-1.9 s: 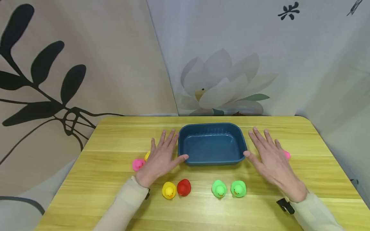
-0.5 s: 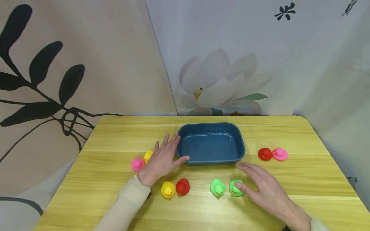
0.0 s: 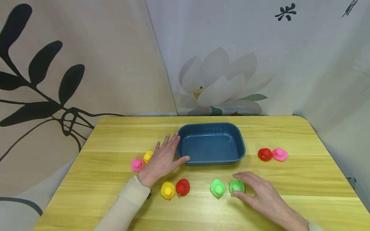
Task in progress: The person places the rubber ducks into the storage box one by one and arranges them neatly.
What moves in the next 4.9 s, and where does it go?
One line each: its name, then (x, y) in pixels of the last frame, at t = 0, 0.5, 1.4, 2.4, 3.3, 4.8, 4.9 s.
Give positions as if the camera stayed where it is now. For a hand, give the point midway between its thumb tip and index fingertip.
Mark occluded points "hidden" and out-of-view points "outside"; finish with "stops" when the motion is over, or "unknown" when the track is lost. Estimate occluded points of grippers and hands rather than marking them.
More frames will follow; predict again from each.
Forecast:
green rubber duck: (237, 187) (237, 187) (236, 188) (231, 178) (226, 166) (207, 141) (207, 140)
right hand: (229, 184) (229, 188) (231, 189) (228, 179) (223, 167) (205, 142) (204, 141)

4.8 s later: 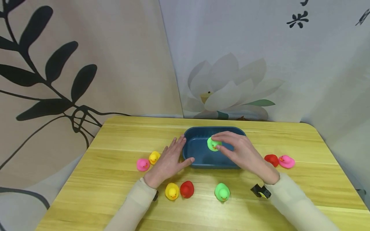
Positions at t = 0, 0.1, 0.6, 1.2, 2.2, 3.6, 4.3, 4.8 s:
green rubber duck: (214, 144) (213, 142) (209, 138) (203, 137) (196, 141) stops
right hand: (211, 144) (210, 143) (206, 137) (198, 136) (190, 139) (196, 135) (206, 156) (212, 171)

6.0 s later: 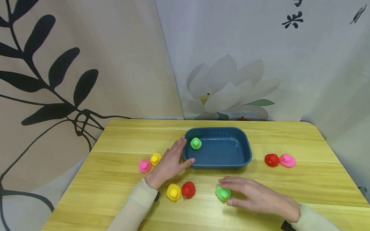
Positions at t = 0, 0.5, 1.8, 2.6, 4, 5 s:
green rubber duck: (223, 192) (224, 193) (219, 182) (211, 164) (206, 140) (207, 138)
right hand: (218, 194) (219, 196) (216, 185) (209, 165) (203, 138) (202, 136)

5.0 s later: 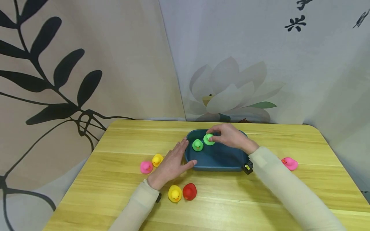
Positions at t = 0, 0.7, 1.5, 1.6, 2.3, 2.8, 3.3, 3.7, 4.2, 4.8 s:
right hand: (204, 137) (204, 134) (204, 140) (204, 140) (204, 143) (204, 140) (208, 130) (214, 130) (226, 134) (240, 138)

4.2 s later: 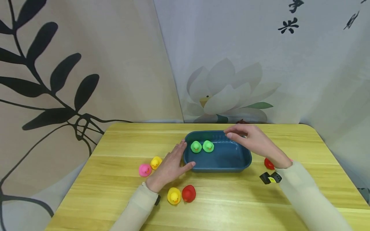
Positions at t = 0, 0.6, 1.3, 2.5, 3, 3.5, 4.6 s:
right hand: (223, 135) (237, 139) (254, 144) (268, 151) (267, 156) (267, 160) (268, 159)

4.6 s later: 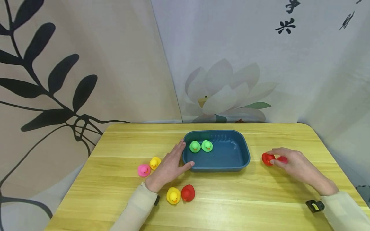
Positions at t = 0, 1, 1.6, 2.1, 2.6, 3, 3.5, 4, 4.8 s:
red rubber duck: (268, 158) (262, 153) (253, 149) (245, 146) (236, 143) (229, 142) (223, 142) (220, 143) (219, 145)
right hand: (266, 158) (260, 153) (252, 150) (243, 146) (235, 143) (228, 141) (221, 141) (218, 141) (215, 143)

